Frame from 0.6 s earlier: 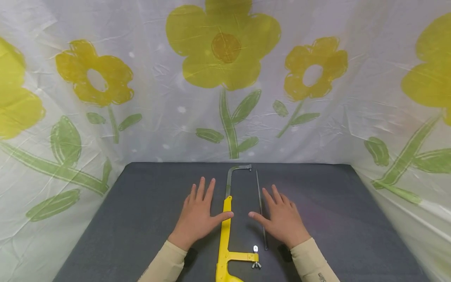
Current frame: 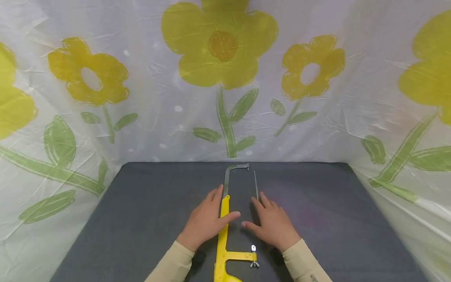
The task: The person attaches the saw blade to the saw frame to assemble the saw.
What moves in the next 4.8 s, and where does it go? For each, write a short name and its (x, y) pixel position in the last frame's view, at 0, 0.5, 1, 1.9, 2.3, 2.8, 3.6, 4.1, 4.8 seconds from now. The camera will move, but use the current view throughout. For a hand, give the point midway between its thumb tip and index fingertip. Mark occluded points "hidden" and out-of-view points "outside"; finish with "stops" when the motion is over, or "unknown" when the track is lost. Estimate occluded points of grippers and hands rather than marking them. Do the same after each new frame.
thin metal saw blade: (256, 192) (256, 192) (256, 192) (256, 192) (257, 199) (259, 198) (263, 199) stops
left hand: (226, 198) (227, 204) (225, 207) stops
right hand: (244, 210) (243, 213) (243, 214) (256, 217) stops

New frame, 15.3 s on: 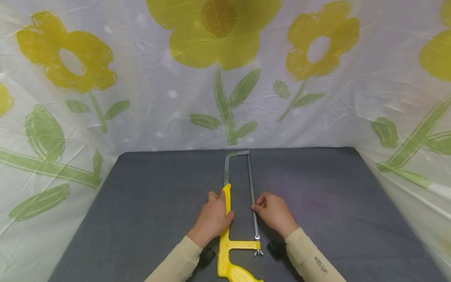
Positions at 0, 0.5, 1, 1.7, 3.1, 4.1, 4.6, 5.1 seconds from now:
right hand: (251, 207) (251, 207) (251, 207) (255, 231) (255, 259) (252, 256) stops

